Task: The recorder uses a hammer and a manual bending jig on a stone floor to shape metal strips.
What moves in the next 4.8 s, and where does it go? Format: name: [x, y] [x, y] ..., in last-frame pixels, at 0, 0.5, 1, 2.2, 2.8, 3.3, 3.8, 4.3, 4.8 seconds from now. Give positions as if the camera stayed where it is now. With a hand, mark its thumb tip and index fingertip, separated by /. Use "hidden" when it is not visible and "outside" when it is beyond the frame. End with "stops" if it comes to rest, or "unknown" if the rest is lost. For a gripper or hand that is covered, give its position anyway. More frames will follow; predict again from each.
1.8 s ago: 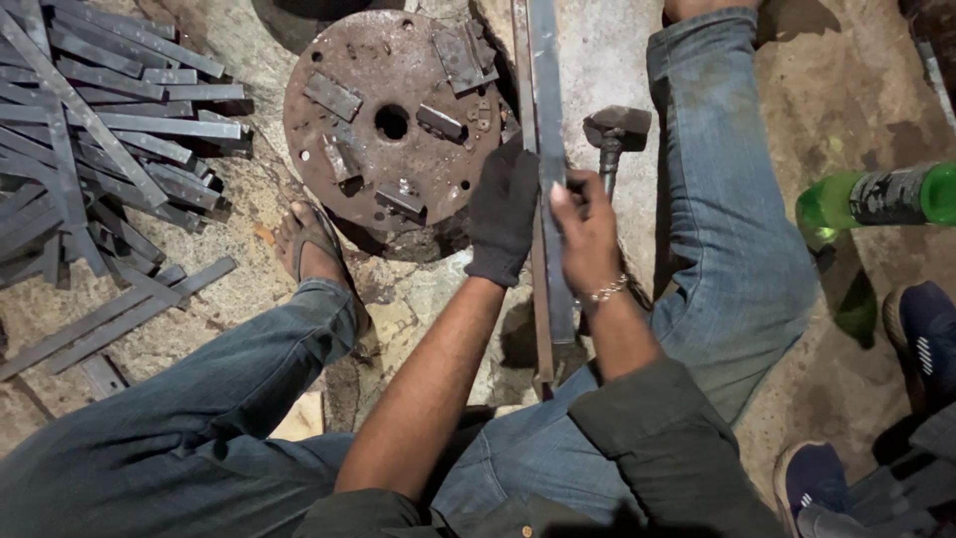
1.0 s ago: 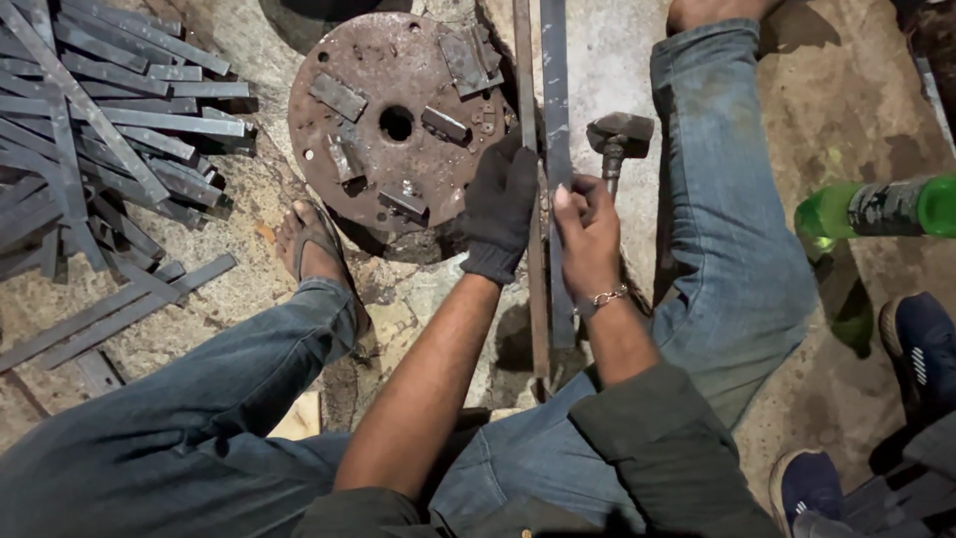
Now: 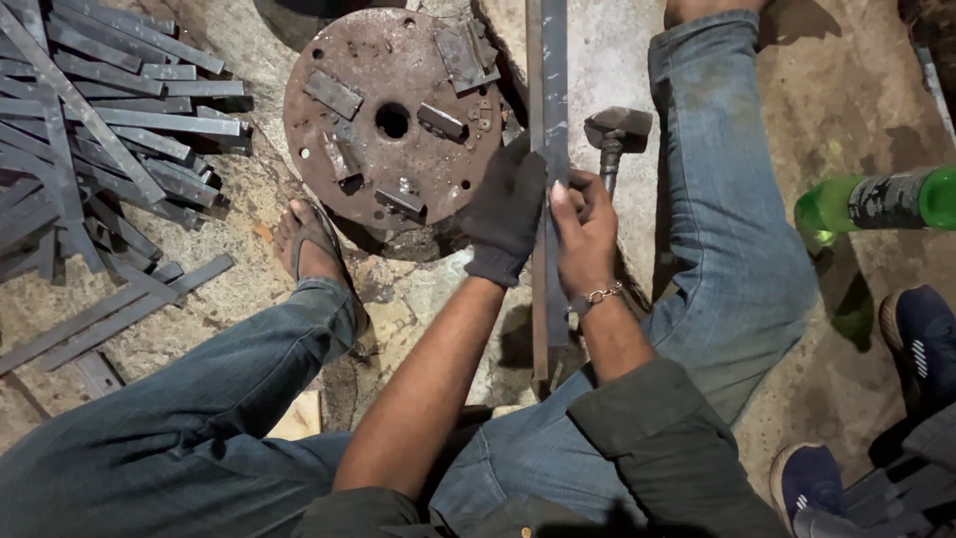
flat grey metal strip: [556, 161] [554, 159] [552, 162] [543, 149] [580, 184] [572, 198] [539, 216] [551, 175] [563, 133]
long rusty metal bar: [538, 172] [537, 169] [535, 172] [536, 140] [524, 216] [522, 216] [505, 276] stops
metal-handled hammer: [609, 164] [609, 164] [609, 164] [609, 164] [609, 164] [609, 164] [609, 164] [638, 158] [608, 146]
left hand: [536, 156]/[532, 135] [535, 159]/[529, 141] [532, 156]/[525, 139] [537, 151]/[524, 131] [531, 201]/[515, 193] [524, 241]/[510, 219] [575, 223]/[577, 218] [539, 222]/[544, 230] [547, 176]/[554, 203]
right hand: [557, 190]/[560, 178] [554, 190]/[557, 177] [552, 192]/[554, 178] [551, 196]/[555, 175] [565, 191]/[584, 172] [554, 188]/[578, 165] [531, 219]/[544, 194] [566, 205]/[591, 189] [596, 213]/[613, 213]

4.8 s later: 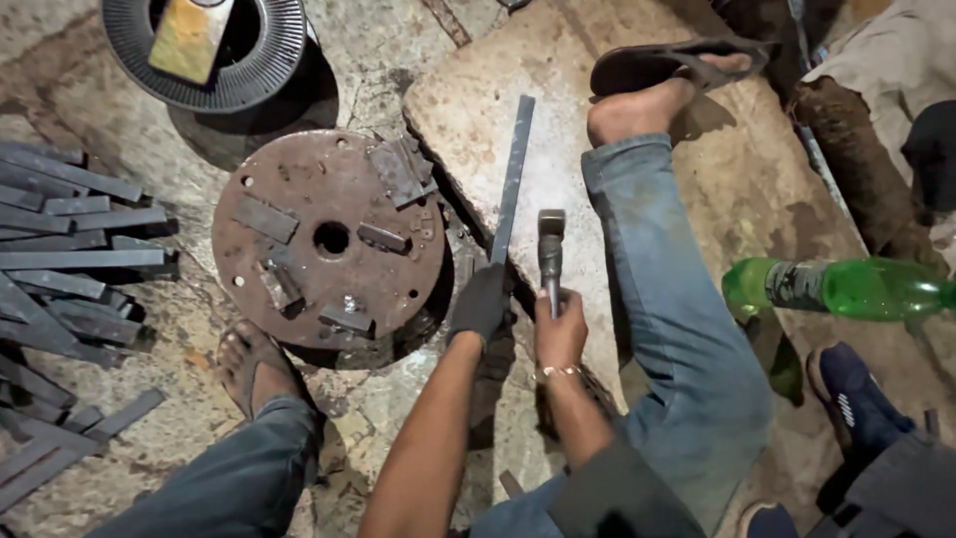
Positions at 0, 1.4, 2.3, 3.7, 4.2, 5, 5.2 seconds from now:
flat grey metal strip: [505, 224] [492, 254] [542, 256] [504, 258] [494, 247] [515, 198] [516, 196]
metal-handled hammer: [551, 262] [567, 259] [581, 254] [569, 264] [572, 255] [585, 221] [552, 220]
left hand: [495, 267]/[506, 290] [488, 294]/[492, 312] [506, 325]/[494, 321] [484, 273]/[533, 283] [495, 332]/[491, 330] [509, 267]/[508, 278] [510, 278]/[508, 282]
right hand: [547, 296]/[563, 292] [554, 282]/[578, 283] [550, 271]/[563, 264] [564, 306]/[586, 297] [560, 293]/[582, 294] [560, 268]/[568, 278] [544, 268]/[557, 280]

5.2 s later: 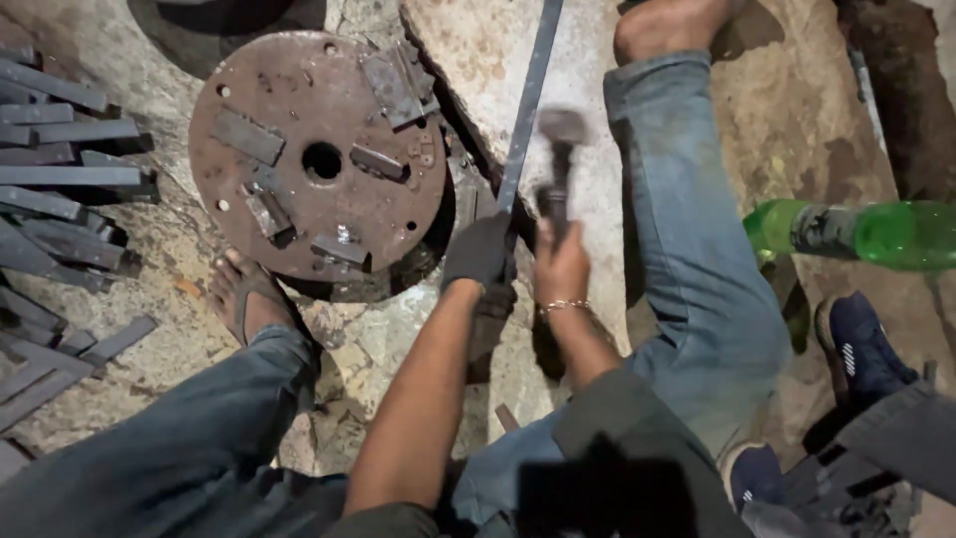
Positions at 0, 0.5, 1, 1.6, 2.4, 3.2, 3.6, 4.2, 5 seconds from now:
flat grey metal strip: [520, 142] [516, 207] [522, 191] [557, 161] [513, 191] [519, 229] [543, 256] stops
long rusty metal bar: [461, 324] [461, 324] [461, 324] [461, 324] [461, 324] [449, 310] [480, 305] [519, 257] [520, 250]
metal-handled hammer: [559, 172] [546, 175] [564, 210] [567, 176] [575, 209] [586, 227] stops
left hand: [509, 234]/[506, 238] [509, 285]/[511, 303] [505, 260]/[502, 271] [546, 195]/[580, 221] [507, 249]/[529, 278] [469, 325]/[445, 315] [488, 302]/[470, 280] [519, 235]/[515, 214] [516, 235]/[515, 221]
right hand: [547, 225]/[560, 238] [535, 214]/[553, 226] [548, 246]/[558, 260] [556, 213]/[544, 194] [565, 249]/[588, 247] [517, 241]/[517, 236] [545, 268]/[546, 258] stops

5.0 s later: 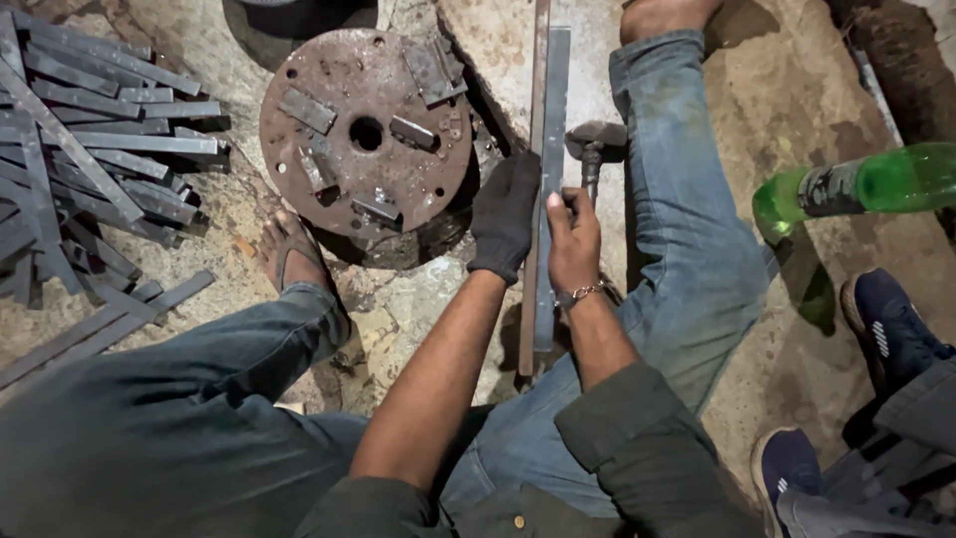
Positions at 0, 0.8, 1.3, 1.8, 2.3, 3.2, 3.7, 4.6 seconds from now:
flat grey metal strip: [551, 191] [582, 185] [560, 210] [549, 203] [546, 203] [550, 211] [547, 216] [451, 201]
long rusty metal bar: [533, 179] [536, 176] [537, 178] [532, 180] [531, 188] [534, 184] [533, 189] [469, 305]
left hand: [530, 160]/[531, 161] [527, 154]/[532, 162] [521, 159]/[526, 156] [524, 165]/[531, 167] [524, 165]/[525, 163] [525, 163]/[531, 173] [524, 166]/[521, 172] [483, 285]/[484, 287]
right hand: [553, 199]/[554, 200] [596, 196]/[566, 192] [554, 204]/[551, 194] [549, 202]/[548, 185] [546, 201]/[542, 184] [549, 199]/[558, 172] [545, 203]/[554, 177] [455, 215]/[441, 202]

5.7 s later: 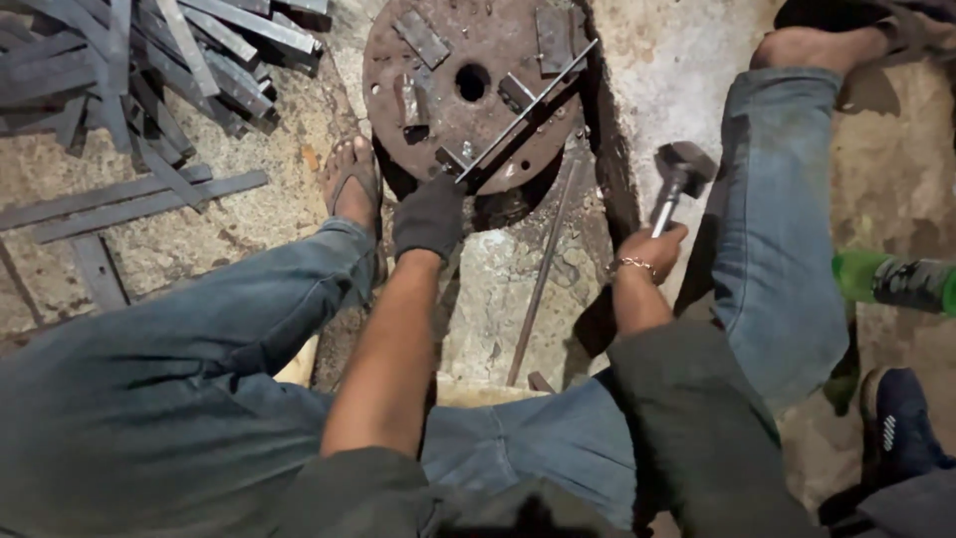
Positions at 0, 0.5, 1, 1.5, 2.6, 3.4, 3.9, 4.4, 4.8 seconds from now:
flat grey metal strip: [515, 124] [481, 142] [492, 135] [511, 102] [473, 150] [517, 101] [530, 102] [526, 110] [522, 131]
metal-handled hammer: [669, 197] [526, 186] [519, 177] [529, 174] [518, 193] [547, 157] [549, 149] [527, 180] [566, 186]
left hand: [459, 184]/[448, 192] [433, 208]/[428, 212] [440, 208]/[432, 214] [463, 181]/[445, 164] [426, 225]/[416, 228] [460, 174]/[457, 179] [464, 183]/[461, 178] [473, 179]/[462, 175] [486, 192]/[471, 187]
right hand: [643, 228]/[663, 232] [519, 225]/[539, 221] [522, 224]/[545, 226] [528, 218]/[548, 218] [526, 231]/[547, 234] [539, 203]/[562, 203] [547, 207]/[564, 211] [528, 216]/[554, 221] [560, 217]/[585, 224]

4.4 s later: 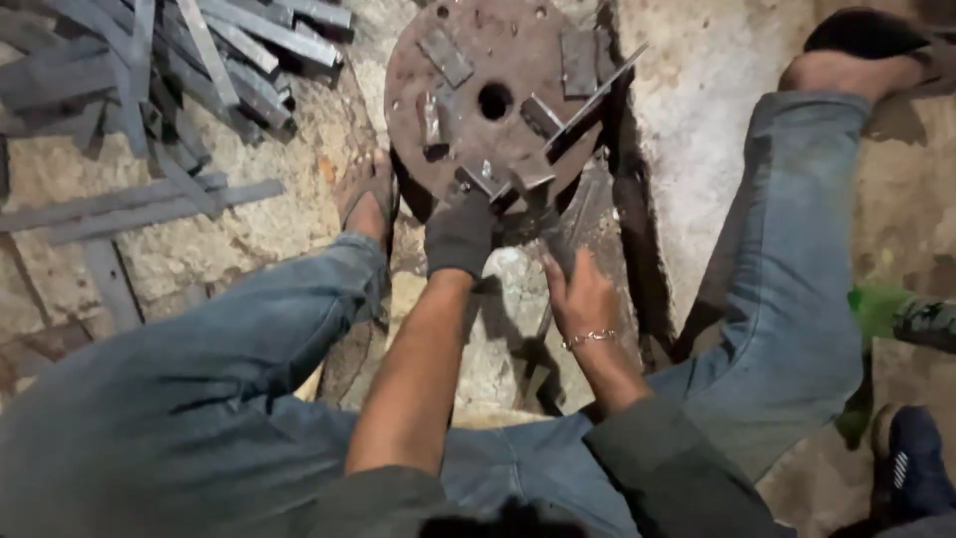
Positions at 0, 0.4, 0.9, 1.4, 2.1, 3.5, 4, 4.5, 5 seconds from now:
flat grey metal strip: [550, 146] [545, 167] [555, 166] [571, 150] [720, 238] [667, 212] [647, 224] [644, 235] [624, 249]
metal-handled hammer: [547, 217] [586, 226] [726, 233] [702, 238] [707, 208] [672, 254] [672, 206] [683, 200] [692, 232]
left hand: [492, 210]/[481, 205] [505, 224]/[490, 219] [544, 253]/[536, 261] [574, 218]/[571, 244] [747, 230]/[777, 269] [647, 244]/[642, 266] [615, 274]/[610, 306] [608, 287]/[607, 316] [601, 306]/[583, 312]
right hand: [546, 253]/[571, 258] [578, 256]/[602, 263] [658, 246]/[691, 238] unknown

